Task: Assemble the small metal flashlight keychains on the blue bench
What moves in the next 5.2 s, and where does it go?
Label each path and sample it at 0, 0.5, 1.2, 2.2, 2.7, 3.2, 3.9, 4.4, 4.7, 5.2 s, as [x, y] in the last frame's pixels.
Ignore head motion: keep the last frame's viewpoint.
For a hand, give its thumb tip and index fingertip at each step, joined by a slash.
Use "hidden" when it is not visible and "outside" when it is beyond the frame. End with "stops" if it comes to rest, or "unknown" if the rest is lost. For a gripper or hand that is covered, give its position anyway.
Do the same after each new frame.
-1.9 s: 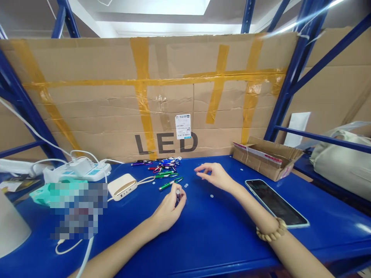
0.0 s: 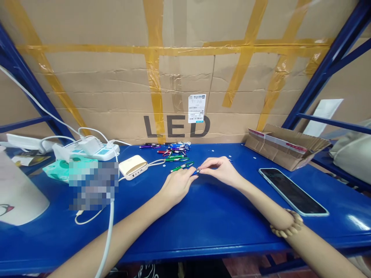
blue metal flashlight body: [194, 174] [195, 173] [188, 172] [182, 169] [183, 170] [186, 172] [184, 174] [196, 179] [196, 178] [189, 170]
silver flashlight end cap: [198, 170] [199, 171] hidden hidden hidden outside [209, 180] stops
left hand: [196, 175]/[196, 176] [198, 176]/[199, 174] [188, 162]/[189, 173] [180, 153]/[183, 170] [181, 154]/[184, 171] [187, 157]/[188, 174] [188, 166]/[186, 176] [196, 170]/[196, 183] [195, 170]/[196, 183] [189, 164]/[190, 175]
right hand: [199, 171]/[199, 171] [199, 171]/[200, 172] [194, 175]/[193, 177] outside unknown

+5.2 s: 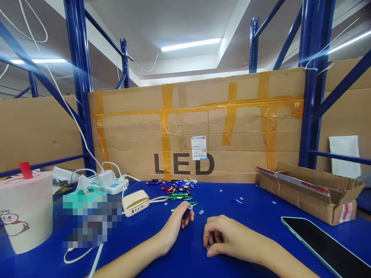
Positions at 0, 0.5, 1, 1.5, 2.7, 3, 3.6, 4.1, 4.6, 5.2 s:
blue metal flashlight body: [189, 208] [186, 210] [188, 213] [191, 218] [182, 212] [185, 217] [191, 222] [193, 222] [188, 217] [191, 216]
silver flashlight end cap: [210, 217] [210, 217] [210, 217] [210, 217] [210, 217] [210, 217] [210, 217] [210, 217] [210, 217] [207, 208]
silver button battery: outside outside outside outside outside [221, 277] [199, 218] [195, 216] hidden hidden
left hand: [188, 200]/[190, 215] [185, 195]/[190, 217] [189, 198]/[191, 215] [194, 207]/[191, 220] [188, 202]/[186, 213] [192, 206]/[187, 218] [196, 211]/[191, 224] [200, 211]/[196, 224] [190, 196]/[191, 219] [193, 197]/[194, 217]
right hand: [208, 260]/[204, 249] [208, 248]/[209, 246] [207, 222]/[207, 228] [200, 222]/[200, 223] outside/[201, 252] outside [203, 222]/[197, 222] [195, 219]/[192, 214] [204, 207]/[203, 205] [209, 218]/[205, 217]

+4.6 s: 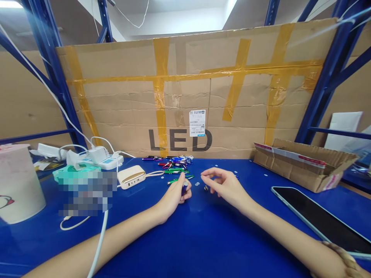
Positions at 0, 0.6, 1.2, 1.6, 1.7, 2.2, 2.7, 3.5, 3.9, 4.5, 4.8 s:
blue metal flashlight body: [184, 188] [188, 187] [191, 184] [191, 184] [191, 185] [189, 189] [190, 192] [189, 183] [190, 194] [189, 191] [188, 188]
silver flashlight end cap: [206, 188] [204, 180] [202, 172] [199, 184] [200, 185] [202, 188] [203, 191] [198, 183] [202, 194] [201, 190] [199, 186]
left hand: [187, 169]/[188, 190] [190, 170]/[190, 188] [197, 179]/[198, 184] [197, 182]/[198, 181] [197, 183]/[199, 182] [199, 191]/[202, 185] [199, 195]/[203, 185] [194, 184]/[200, 180] [197, 194]/[203, 187] [197, 192]/[204, 184] [195, 189]/[201, 182]
right hand: [201, 179]/[200, 177] [205, 189]/[200, 188] [206, 175]/[199, 174] [201, 183]/[195, 177] [200, 185]/[196, 175] [198, 189]/[200, 193] [198, 190]/[204, 203] [199, 182]/[200, 183] [202, 193]/[204, 196] [197, 192]/[205, 198] [197, 188]/[201, 193]

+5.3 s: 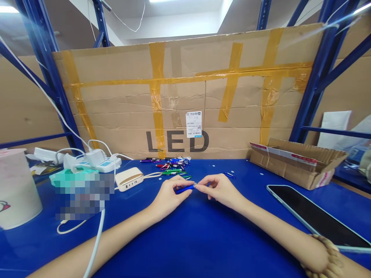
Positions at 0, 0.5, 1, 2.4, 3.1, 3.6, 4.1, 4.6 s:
blue metal flashlight body: [184, 189] [186, 189] [194, 203] [185, 200] [192, 201] [193, 203] [192, 201] [188, 197]
silver flashlight end cap: [195, 186] [194, 188] [194, 189] [194, 195] [197, 202] [198, 204] [197, 202] [195, 198]
left hand: [192, 190]/[196, 183] [192, 192]/[198, 186] [201, 199]/[201, 182] [196, 197]/[203, 197] [200, 203]/[200, 182] [200, 208]/[200, 186] [200, 205]/[199, 185] [197, 204]/[197, 184]
right hand: [194, 186]/[196, 189] [195, 188]/[195, 190] [194, 184]/[194, 185] [197, 195]/[194, 195] [197, 203]/[199, 201] [197, 208]/[201, 204] [197, 201]/[200, 202] [192, 195]/[201, 203]

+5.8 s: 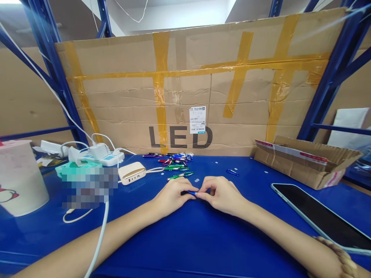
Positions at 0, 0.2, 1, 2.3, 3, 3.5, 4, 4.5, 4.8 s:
blue metal flashlight body: [191, 193] [191, 195] [192, 188] [193, 186] [195, 189] [195, 190] [193, 183] [192, 180] [193, 183]
silver flashlight end cap: [197, 194] [197, 196] [196, 188] [196, 187] [199, 191] [200, 192] [196, 183] stops
left hand: [197, 196]/[203, 193] [198, 196]/[202, 195] [195, 189]/[199, 194] [195, 187]/[198, 192] [197, 191]/[198, 197] [196, 193]/[201, 191] [194, 185]/[201, 182] [191, 182]/[198, 181] [193, 184]/[198, 187]
right hand: [198, 193]/[199, 198] [197, 194]/[200, 201] [196, 186]/[200, 198] [196, 186]/[199, 186] [198, 187]/[201, 190] [196, 190]/[203, 199] [196, 183]/[199, 184] [198, 182]/[199, 180] [200, 182]/[196, 180]

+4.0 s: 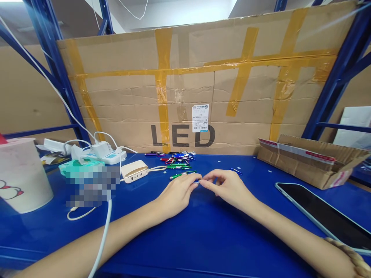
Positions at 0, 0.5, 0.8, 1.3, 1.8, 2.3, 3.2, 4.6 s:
blue metal flashlight body: [196, 181] [196, 179] [197, 182] [199, 187] [200, 193] [197, 192] [193, 184] [196, 182]
silver flashlight end cap: [199, 182] [200, 180] [200, 183] [201, 189] [203, 194] [203, 194] [199, 184] [199, 184]
left hand: [197, 184]/[204, 180] [195, 181]/[201, 180] [196, 183]/[202, 186] [200, 187]/[203, 194] [201, 192]/[205, 200] [202, 193]/[205, 189] [196, 185]/[201, 183] [198, 181]/[196, 192]
right hand: [199, 181]/[203, 183] [201, 181]/[203, 178] [204, 180]/[199, 179] [212, 181]/[201, 185] [210, 188]/[205, 191] [203, 189]/[205, 193] [198, 183]/[201, 190] [202, 183]/[199, 182]

